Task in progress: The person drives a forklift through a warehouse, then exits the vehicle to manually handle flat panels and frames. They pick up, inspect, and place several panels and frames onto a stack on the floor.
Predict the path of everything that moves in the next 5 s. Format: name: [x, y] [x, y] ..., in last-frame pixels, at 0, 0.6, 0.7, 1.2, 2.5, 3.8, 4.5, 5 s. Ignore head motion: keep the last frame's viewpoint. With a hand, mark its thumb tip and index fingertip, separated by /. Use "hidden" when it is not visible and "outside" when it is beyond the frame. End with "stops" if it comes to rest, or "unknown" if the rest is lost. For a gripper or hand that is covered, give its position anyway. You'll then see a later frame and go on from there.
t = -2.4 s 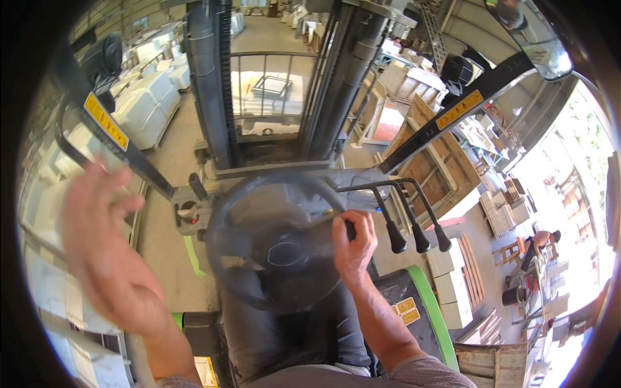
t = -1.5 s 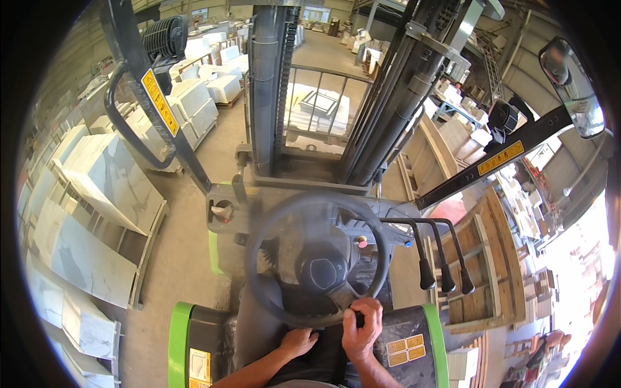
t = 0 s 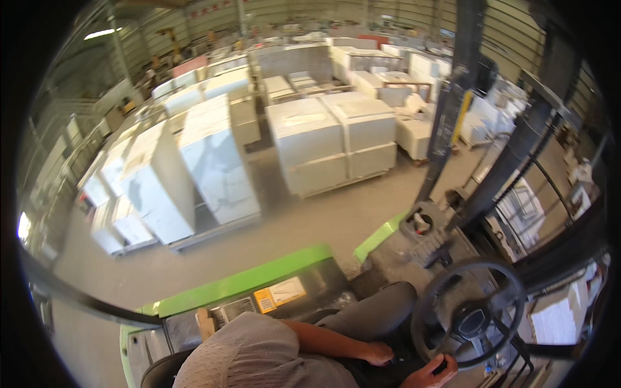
black steering wheel: [469, 314] [448, 351] [449, 352] [498, 324] [547, 209] [541, 169] [539, 162] [534, 154]
left hand: [387, 362]/[385, 359] [362, 387]/[367, 384] [365, 387]/[370, 383] [404, 367]/[408, 365] [511, 269]/[506, 271] [526, 202]/[525, 203] [527, 188]/[526, 190] [527, 173]/[527, 174]
right hand: [441, 355]/[446, 355] [392, 383]/[399, 387] [392, 381]/[401, 386] [454, 314]/[462, 314] [531, 195]/[534, 195] [530, 163]/[532, 162] [535, 166]/[537, 165] [530, 157]/[532, 156]

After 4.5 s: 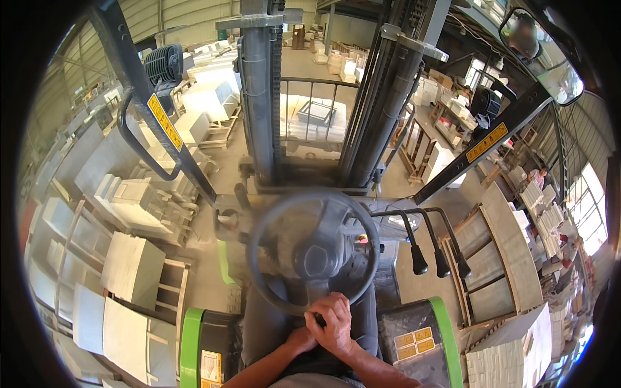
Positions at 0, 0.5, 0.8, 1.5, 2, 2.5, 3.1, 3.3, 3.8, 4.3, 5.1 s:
black steering wheel: [313, 253] [283, 145] [282, 117] [290, 78] [292, 65] [298, 57] [307, 52] [310, 51] [313, 48] [312, 45] [307, 40]
left hand: [322, 333]/[322, 325] [295, 220]/[297, 216] [289, 191]/[288, 191] [293, 132]/[290, 135] [293, 107]/[291, 109] [298, 90]/[297, 92] [308, 77]/[306, 79] [311, 74]/[310, 76] [316, 66]/[314, 69] [314, 61]/[313, 63] [310, 55]/[309, 57]
right hand: [308, 316]/[313, 312] [273, 178]/[276, 170] [280, 139]/[283, 132] [304, 81]/[305, 78] [302, 68]/[303, 65] [306, 59]/[307, 57] [314, 54]/[315, 52] [317, 52]/[318, 51] [321, 48]/[321, 48] [320, 42]/[320, 42] [313, 37]/[313, 37]

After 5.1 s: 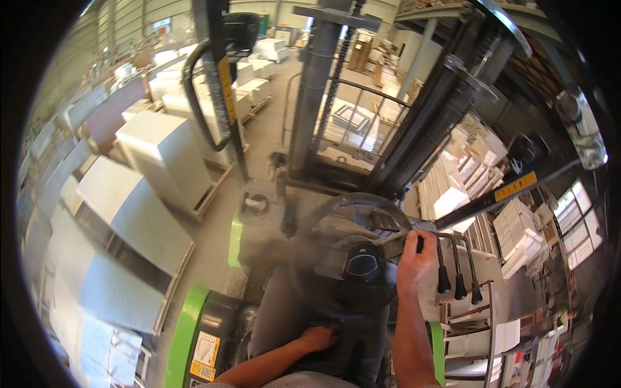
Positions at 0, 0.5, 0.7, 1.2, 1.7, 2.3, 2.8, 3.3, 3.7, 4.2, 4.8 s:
black steering wheel: [355, 255] [321, 161] [325, 137] [330, 101] [334, 81] [338, 65] [341, 57] [344, 52] [349, 50] [353, 47] [357, 45]
left hand: [335, 339]/[331, 335] [313, 250]/[308, 249] [319, 220]/[315, 221] [325, 161]/[322, 164] [330, 128]/[328, 131] [335, 101]/[333, 103] [338, 88]/[336, 90] [342, 77]/[340, 79] [347, 72]/[345, 74] [352, 65]/[350, 67] [357, 60]/[355, 62]
right hand: [412, 234]/[416, 233] [359, 151]/[362, 150] [357, 134]/[360, 133] [347, 110]/[349, 108] [347, 87]/[349, 85] [351, 66]/[352, 65] [351, 59]/[352, 57] [352, 54]/[354, 52] [356, 52]/[357, 51] [358, 49]/[359, 48] [363, 46]/[364, 45]

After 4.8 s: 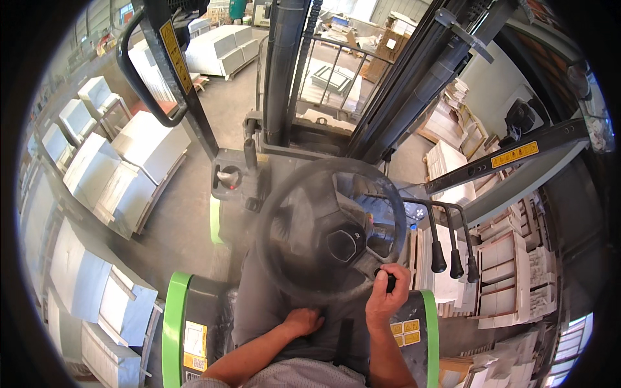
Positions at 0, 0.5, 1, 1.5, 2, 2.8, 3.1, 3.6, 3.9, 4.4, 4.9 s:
black steering wheel: [333, 233] [344, 170] [342, 127] [324, 99] [300, 80] [302, 69] [318, 60] [326, 53] [330, 50] [333, 45] [331, 40]
left hand: [323, 320]/[314, 317] [340, 223]/[334, 228] [342, 149]/[340, 154] unknown
right hand: [380, 273]/[386, 270] [345, 160]/[349, 155] [339, 93]/[343, 87] [322, 61]/[326, 58] [304, 47]/[307, 44] [306, 36]/[309, 34] [313, 25]/[316, 22] [319, 19]/[321, 17] [324, 16]/[325, 15] [329, 13]/[330, 11] [328, 9]/[330, 7]

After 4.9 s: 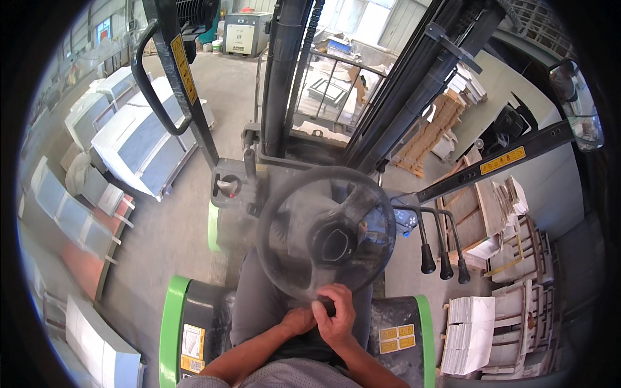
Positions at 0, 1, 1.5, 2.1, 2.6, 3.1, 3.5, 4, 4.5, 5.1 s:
black steering wheel: [327, 236] [315, 183] stops
black hydraulic control lever: [427, 255] [427, 255] [413, 148] [407, 120] [401, 110] [395, 119] [393, 106] stops
left hand: [319, 315]/[316, 314] [219, 232]/[223, 237] [243, 146]/[252, 151] [260, 112]/[265, 121] [262, 102]/[266, 110] [265, 92]/[269, 100] [274, 81]/[277, 85] [273, 82]/[277, 89] [208, 172]/[200, 175] [208, 193]/[208, 207]
right hand: [317, 300]/[323, 292] [373, 208]/[377, 202] [412, 152]/[416, 149] [406, 122]/[409, 120] [401, 112]/[404, 110] [391, 122]/[398, 118] [364, 141]/[371, 137] [330, 149]/[332, 150] [305, 156]/[307, 154] [288, 119]/[288, 117]

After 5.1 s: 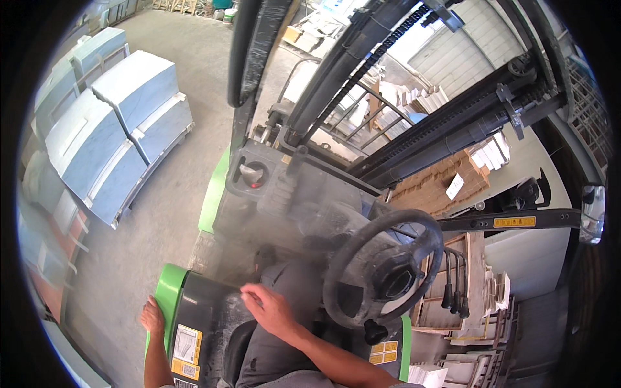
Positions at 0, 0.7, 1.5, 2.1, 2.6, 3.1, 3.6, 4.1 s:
left hand: [150, 298]/[152, 310] [175, 312]/[180, 323] [184, 319]/[187, 326] [194, 316]/[195, 323] [193, 307]/[195, 316] [200, 314]/[202, 323] [121, 239]/[118, 242] [151, 163]/[149, 166]
right hand: [245, 296]/[246, 288] [236, 183]/[237, 181] [249, 200]/[250, 198] [255, 202]/[256, 199] [213, 214]/[215, 211] [172, 222]/[175, 220] [170, 200]/[173, 203] [207, 202]/[209, 204]

